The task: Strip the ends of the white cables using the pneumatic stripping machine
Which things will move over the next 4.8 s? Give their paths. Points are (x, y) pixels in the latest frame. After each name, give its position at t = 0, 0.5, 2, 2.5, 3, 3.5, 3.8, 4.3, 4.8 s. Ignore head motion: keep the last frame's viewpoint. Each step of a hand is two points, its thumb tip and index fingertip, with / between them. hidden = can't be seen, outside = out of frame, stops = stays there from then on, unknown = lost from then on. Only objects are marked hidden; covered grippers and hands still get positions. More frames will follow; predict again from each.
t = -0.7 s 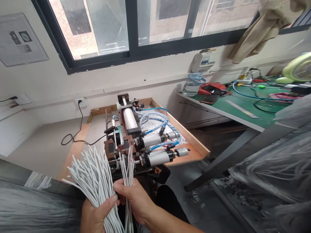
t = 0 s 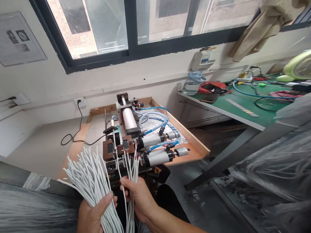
left hand: (112, 192)/(107, 189) (112, 193)/(110, 188) (113, 195)/(110, 189) (112, 191)/(108, 186) (116, 197)/(113, 186) (113, 194)/(109, 191) (116, 195)/(114, 190) (112, 190)/(107, 186) (113, 191)/(106, 186)
right hand: (122, 179)/(123, 186) (122, 180)/(122, 188) (122, 182)/(121, 188) (121, 173)/(121, 177) (121, 182)/(120, 189) (119, 179)/(118, 184) (119, 185)/(120, 192) (123, 179)/(122, 186) (122, 177)/(121, 183)

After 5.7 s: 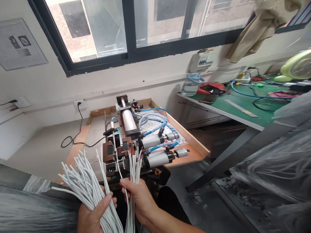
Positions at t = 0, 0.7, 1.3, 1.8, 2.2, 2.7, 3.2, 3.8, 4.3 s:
large bundle of white cables: (91, 193) (94, 194) (98, 197) (96, 199) (97, 199) (96, 199) (92, 198) stops
small bundle of stripped white cables: (134, 180) (133, 182) (132, 185) (133, 186) (134, 188) (132, 185) (135, 185) (133, 185) (136, 187)
left hand: (111, 193)/(104, 188) (112, 194)/(107, 189) (118, 199)/(112, 196) (114, 200)/(109, 195) (113, 200)/(111, 196) (114, 198)/(108, 191) (111, 197)/(107, 193) stops
right hand: (122, 180)/(123, 185) (121, 181)/(123, 189) (120, 186)/(122, 189) (122, 186)/(123, 193) (121, 190)/(121, 195) (120, 189)/(119, 192) (122, 187)/(124, 193) (121, 187)/(122, 191) (125, 187)/(124, 191)

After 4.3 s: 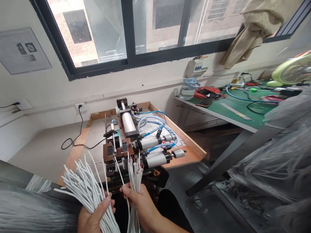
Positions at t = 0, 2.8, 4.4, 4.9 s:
large bundle of white cables: (92, 197) (93, 174) (94, 180) (88, 181)
small bundle of stripped white cables: (135, 185) (134, 203) (134, 203) hidden
red-handled scissors: hidden hidden (182, 151) (175, 148)
single white cable: hidden (116, 199) (126, 200) (118, 189)
left hand: (110, 196)/(105, 192) (109, 173)/(107, 169) (110, 177)/(104, 172) (103, 174)/(97, 172)

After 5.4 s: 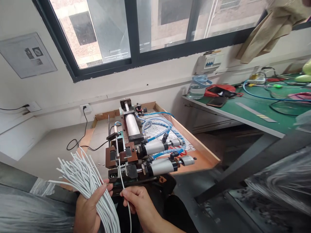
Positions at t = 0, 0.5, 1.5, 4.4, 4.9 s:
large bundle of white cables: (92, 188) (91, 189) (92, 197) hidden hidden
single white cable: (123, 185) (122, 185) (124, 188) (129, 185) (136, 187)
left hand: (106, 185)/(103, 180) (107, 187)/(103, 182) (108, 195)/(102, 190) unknown
right hand: (123, 190)/(121, 198) (123, 190)/(121, 199) (126, 195)/(124, 206) (119, 188)/(117, 194) (122, 191)/(126, 200)

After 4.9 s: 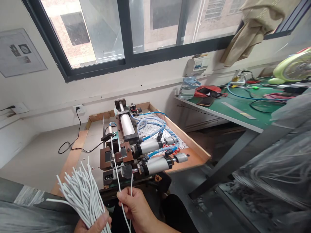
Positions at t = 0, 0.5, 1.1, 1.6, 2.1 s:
large bundle of white cables: hidden (83, 207) (81, 218) (95, 218) outside
single white cable: (132, 188) (131, 189) outside outside outside
right hand: (118, 193)/(123, 202) (118, 192)/(122, 200) outside outside outside

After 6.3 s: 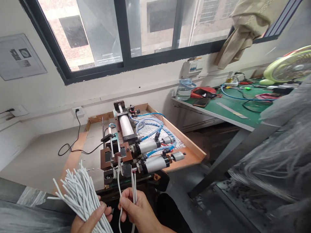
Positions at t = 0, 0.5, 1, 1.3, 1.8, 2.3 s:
large bundle of white cables: hidden (86, 201) (87, 203) (87, 204) (84, 218) (88, 220)
single white cable: (135, 189) (137, 188) (135, 182) (137, 188) (137, 228) hidden
right hand: (120, 197)/(122, 204) (123, 192)/(124, 203) (121, 190)/(124, 197) (124, 200)/(123, 208) outside unknown

